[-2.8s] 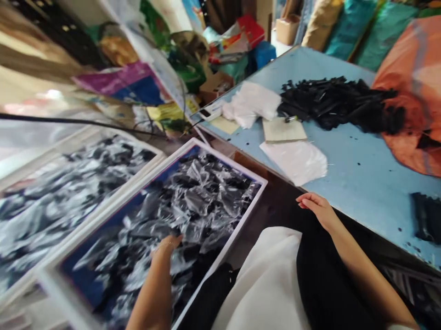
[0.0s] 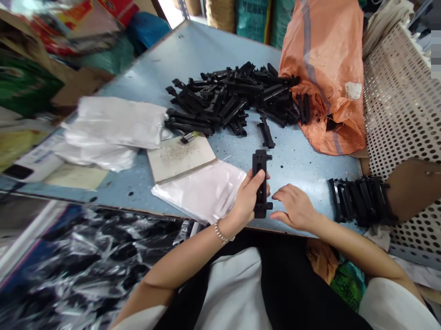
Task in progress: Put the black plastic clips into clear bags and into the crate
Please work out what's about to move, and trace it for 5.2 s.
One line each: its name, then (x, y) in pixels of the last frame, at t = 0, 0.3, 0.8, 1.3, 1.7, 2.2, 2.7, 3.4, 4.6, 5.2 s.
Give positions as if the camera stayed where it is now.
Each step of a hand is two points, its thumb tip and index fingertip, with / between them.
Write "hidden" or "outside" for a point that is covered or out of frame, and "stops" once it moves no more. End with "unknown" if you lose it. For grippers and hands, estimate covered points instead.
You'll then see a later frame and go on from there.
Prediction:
black plastic clip: (260, 183) (259, 179) (251, 182) (276, 213) stops
black plastic clip: (266, 132) (266, 132) (266, 132) (257, 157) (268, 190) (252, 187) (265, 204) (281, 204) stops
black plastic clip: hidden hidden hidden hidden hidden hidden (236, 123) (254, 191) (268, 203) (268, 203)
black plastic clip: hidden hidden hidden hidden hidden hidden hidden (253, 139) (257, 145) (254, 196)
right hand: (270, 211)/(270, 211) (271, 198)/(272, 214) (267, 176)/(267, 185) (267, 160)/(263, 172) (276, 165)/(278, 173) (256, 212)/(263, 212) (240, 130)/(241, 133) (264, 168)/(268, 171) (257, 154)/(262, 149) (264, 177)/(265, 187)

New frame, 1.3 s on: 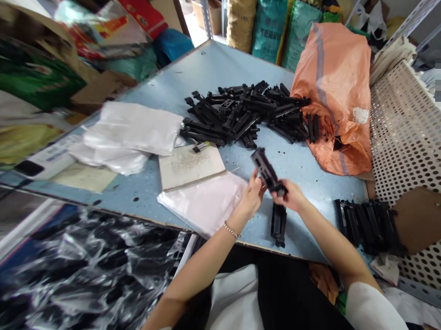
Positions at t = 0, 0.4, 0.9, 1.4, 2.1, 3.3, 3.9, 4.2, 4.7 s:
black plastic clip: (278, 224) (278, 224) (278, 224) (278, 224) (278, 224) (278, 224) (278, 224) (278, 224) (299, 227)
black plastic clip: (267, 172) (279, 210) (262, 205) (271, 221) (292, 226) stops
black plastic clip: hidden hidden hidden (249, 138) (266, 211) (279, 225) stops
black plastic clip: hidden hidden hidden hidden (268, 157) (267, 160) (266, 216) (254, 212) (262, 217)
left hand: (264, 181)/(266, 172) (290, 209)/(284, 204) (272, 197)/(265, 193) (266, 213)/(265, 197) (272, 204)/(272, 204) (261, 199)/(255, 183) (272, 213)/(261, 188) (259, 205)/(254, 187) (260, 209)/(258, 194)
right hand: (277, 177)/(272, 188) (291, 186)/(289, 192) (265, 232)/(271, 231) (252, 144)/(252, 147) (277, 188)/(279, 189) (267, 170)/(272, 164) (278, 197)/(275, 206) (254, 246)/(262, 239) (295, 200)/(297, 202)

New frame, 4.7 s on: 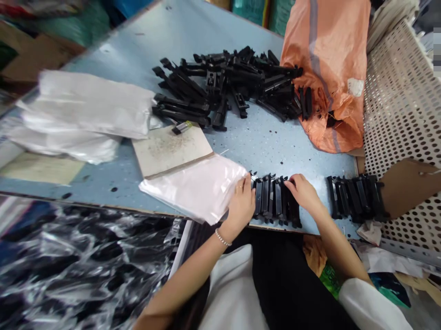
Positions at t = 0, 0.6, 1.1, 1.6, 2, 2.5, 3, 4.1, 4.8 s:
black plastic clip: (271, 110) (273, 110) (269, 155) (268, 210) (254, 213) (240, 216) (229, 219) (148, 202) (143, 248)
left hand: (254, 189)/(251, 175) (250, 186)/(248, 174) (256, 167)/(254, 156) (258, 191)/(261, 172) (251, 190)/(256, 177) unknown
right hand: (289, 179)/(291, 180) (279, 123)/(282, 128) (278, 161)/(280, 167) (264, 181)/(269, 176) (265, 203)/(268, 207) (289, 197)/(293, 186) (262, 222)/(260, 200) (214, 191)/(214, 192) (234, 214)/(225, 226)

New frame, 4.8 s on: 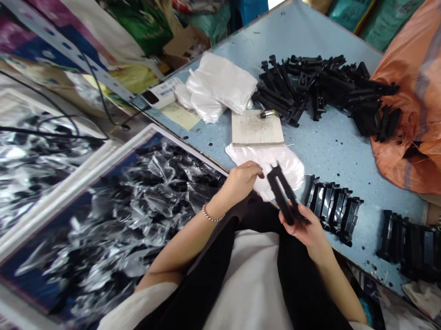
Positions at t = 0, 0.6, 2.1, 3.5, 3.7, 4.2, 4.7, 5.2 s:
black plastic clip: (313, 195) (313, 195) (310, 198) (282, 181) (278, 186) (295, 181) (276, 171) (126, 170)
black plastic clip: (285, 195) (279, 177) (193, 169) hidden hidden hidden hidden hidden
clear plastic bag: (270, 176) (277, 174) (193, 169) hidden hidden hidden hidden hidden
clear plastic bag: hidden hidden (264, 169) (278, 173) (275, 179) (291, 175) (276, 167) (128, 169)
left hand: (251, 174)/(261, 179) (275, 208)/(293, 197) (202, 167)/(199, 170) (268, 194)/(287, 182) (264, 200)/(284, 187) (259, 192)/(271, 178) (268, 209)/(283, 199) (151, 169)/(150, 168)
right hand: (299, 203)/(283, 210) (287, 184)/(279, 194) (301, 212)/(302, 201) (290, 190)/(280, 190) (289, 192)/(280, 189) (299, 188)/(281, 190) (272, 199)/(281, 186) (273, 194)/(275, 189)

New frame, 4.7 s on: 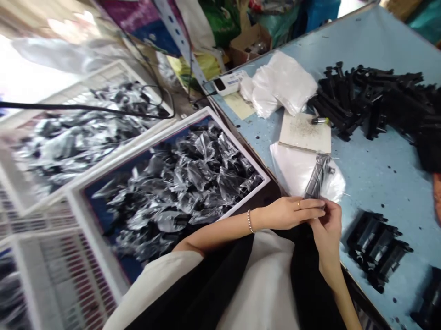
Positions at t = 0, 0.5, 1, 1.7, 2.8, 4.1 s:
black plastic clip: (362, 235) (362, 235) (360, 231) (357, 227) (331, 216) (309, 190)
black plastic clip: (317, 182) (186, 143) (181, 139) hidden hidden hidden
clear plastic bag: (318, 178) (185, 142) (181, 140) hidden hidden hidden
clear plastic bag: hidden (306, 175) (306, 175) (306, 175) (308, 180) (314, 186)
left hand: (302, 218)/(323, 213) (203, 147)/(202, 146) (200, 137)/(195, 133) (269, 173)/(273, 169) (311, 187)/(310, 185) (308, 212)/(311, 180)
right hand: (308, 210)/(320, 199) (308, 204)/(309, 199) (309, 206)/(312, 203) (348, 233)/(368, 230) (338, 231)/(330, 223) (324, 194)/(325, 185)

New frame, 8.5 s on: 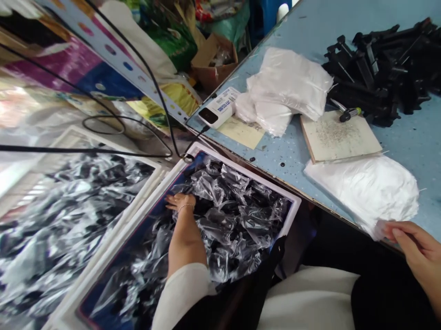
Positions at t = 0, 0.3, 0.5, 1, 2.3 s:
right hand: (388, 230)/(386, 225) (387, 229)/(382, 224) (409, 239)/(397, 232) outside outside/(422, 231)

